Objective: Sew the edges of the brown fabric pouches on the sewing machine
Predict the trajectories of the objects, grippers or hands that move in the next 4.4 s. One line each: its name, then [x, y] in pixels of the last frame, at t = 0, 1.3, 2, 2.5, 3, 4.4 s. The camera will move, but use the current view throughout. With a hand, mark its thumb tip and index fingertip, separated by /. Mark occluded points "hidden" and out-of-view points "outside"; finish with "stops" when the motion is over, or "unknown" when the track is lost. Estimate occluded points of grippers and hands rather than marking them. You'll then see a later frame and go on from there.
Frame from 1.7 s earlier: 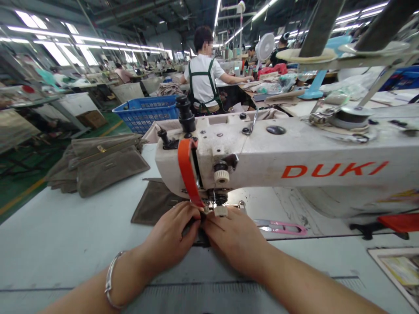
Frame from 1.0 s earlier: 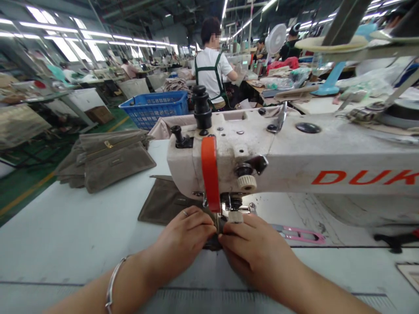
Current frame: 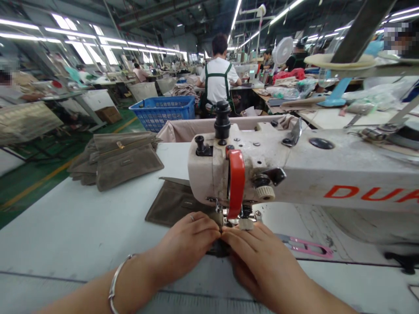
brown fabric pouch: [177, 206] [171, 203] [168, 271] [191, 265] [199, 251] [193, 247]
left hand: [215, 236]/[224, 239] [211, 213]/[220, 214] [206, 226]/[219, 225] [197, 218]/[197, 216] [182, 220]/[195, 225] outside/[230, 287]
right hand: [239, 256]/[219, 241] [233, 238]/[222, 224] [230, 247]/[215, 226] [233, 247]/[220, 236] [229, 240]/[221, 235] [221, 310]/[219, 307]

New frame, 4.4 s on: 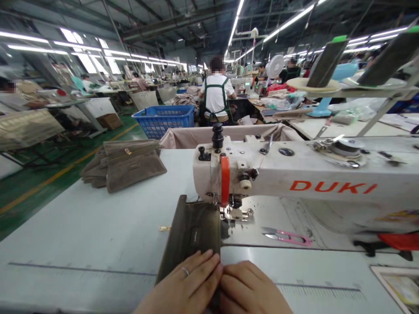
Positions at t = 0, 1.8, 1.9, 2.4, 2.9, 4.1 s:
brown fabric pouch: [194, 237] [194, 223] [195, 220] [192, 201] [190, 185] [180, 229]
left hand: [203, 297]/[226, 268] [212, 267]/[219, 275] [212, 260]/[220, 266] [214, 229]/[219, 232] [212, 208]/[217, 213] [205, 275]/[213, 238]
right hand: [218, 286]/[216, 285] [226, 277]/[217, 269] [226, 272]/[216, 264] [227, 245]/[215, 236] [227, 228]/[219, 219] [232, 237]/[220, 234]

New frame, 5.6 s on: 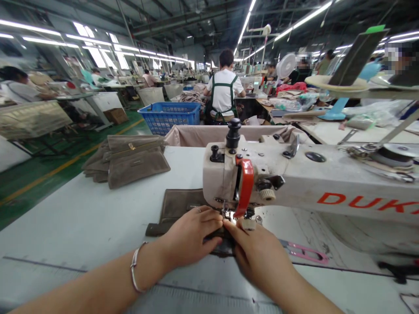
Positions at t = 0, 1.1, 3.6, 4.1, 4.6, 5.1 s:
brown fabric pouch: [137, 162] [137, 162] [137, 162] [134, 160] [156, 236] [153, 268]
left hand: [220, 239]/[226, 227] [219, 228]/[225, 231] unknown
right hand: [242, 244]/[225, 225] [233, 236]/[225, 236] unknown

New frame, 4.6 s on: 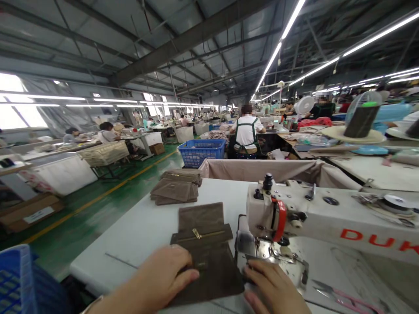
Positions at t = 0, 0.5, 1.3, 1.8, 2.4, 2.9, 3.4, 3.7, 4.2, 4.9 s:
brown fabric pouch: [204, 255] [203, 283] outside outside [223, 248] [222, 250] [223, 250] [223, 247] [227, 246] [227, 244]
left hand: [193, 264]/[195, 261] [221, 262]/[222, 258] [233, 286]/[236, 284] [231, 288]/[231, 297] [251, 229]/[249, 225] [249, 257]/[260, 254] [252, 255]/[262, 254] [252, 254]/[261, 253] [254, 285]/[265, 278] [256, 280]/[268, 277]
right hand: [248, 297]/[244, 273] [248, 300]/[245, 298] unknown

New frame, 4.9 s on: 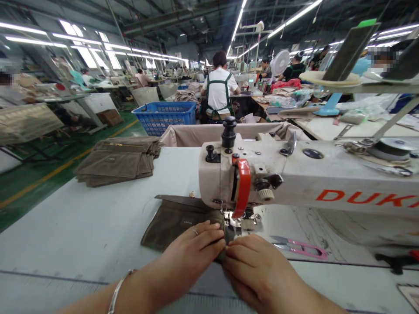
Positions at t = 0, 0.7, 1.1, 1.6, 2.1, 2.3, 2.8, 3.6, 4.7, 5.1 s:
brown fabric pouch: [182, 223] [184, 211] [185, 210] [184, 210] [184, 210] [183, 210] stops
left hand: [215, 253]/[228, 246] [216, 245]/[222, 246] [219, 236]/[224, 239] [217, 245]/[224, 243] [221, 246]/[226, 239] [221, 241]/[223, 243] [215, 229]/[223, 227] [220, 243]/[225, 245] [220, 237]/[224, 242] [219, 230]/[224, 232]
right hand: [231, 268]/[221, 270] [231, 255]/[222, 252] [235, 254]/[225, 249] [236, 256]/[226, 252] [236, 259]/[228, 256] [234, 255]/[226, 250] [225, 237]/[221, 236] [232, 253]/[225, 254] [235, 250]/[224, 243] [227, 241]/[225, 241]

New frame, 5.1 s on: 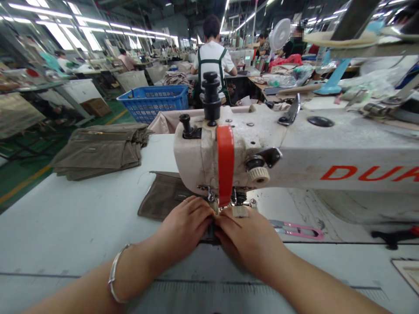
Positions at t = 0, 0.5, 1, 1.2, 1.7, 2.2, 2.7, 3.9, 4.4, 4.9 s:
brown fabric pouch: [169, 198] [169, 197] [167, 198] [167, 199] [167, 203] [167, 200] [168, 196] [174, 188] [173, 185] [172, 180]
left hand: [211, 218]/[217, 220] [208, 222]/[213, 217] [204, 211]/[211, 213] [205, 211]/[211, 210] [213, 220]/[218, 218] [212, 220]/[218, 220] [211, 216]/[218, 217] [211, 214]/[218, 216] [209, 210]/[215, 211] [208, 200]/[216, 203]
right hand: [221, 228]/[219, 228] [223, 235]/[217, 233] [220, 221]/[216, 217] [221, 220]/[217, 219] [220, 225]/[217, 230] [218, 239]/[212, 233] [223, 237]/[211, 230] [232, 230]/[218, 219] [228, 227]/[218, 217] [228, 226]/[216, 210]

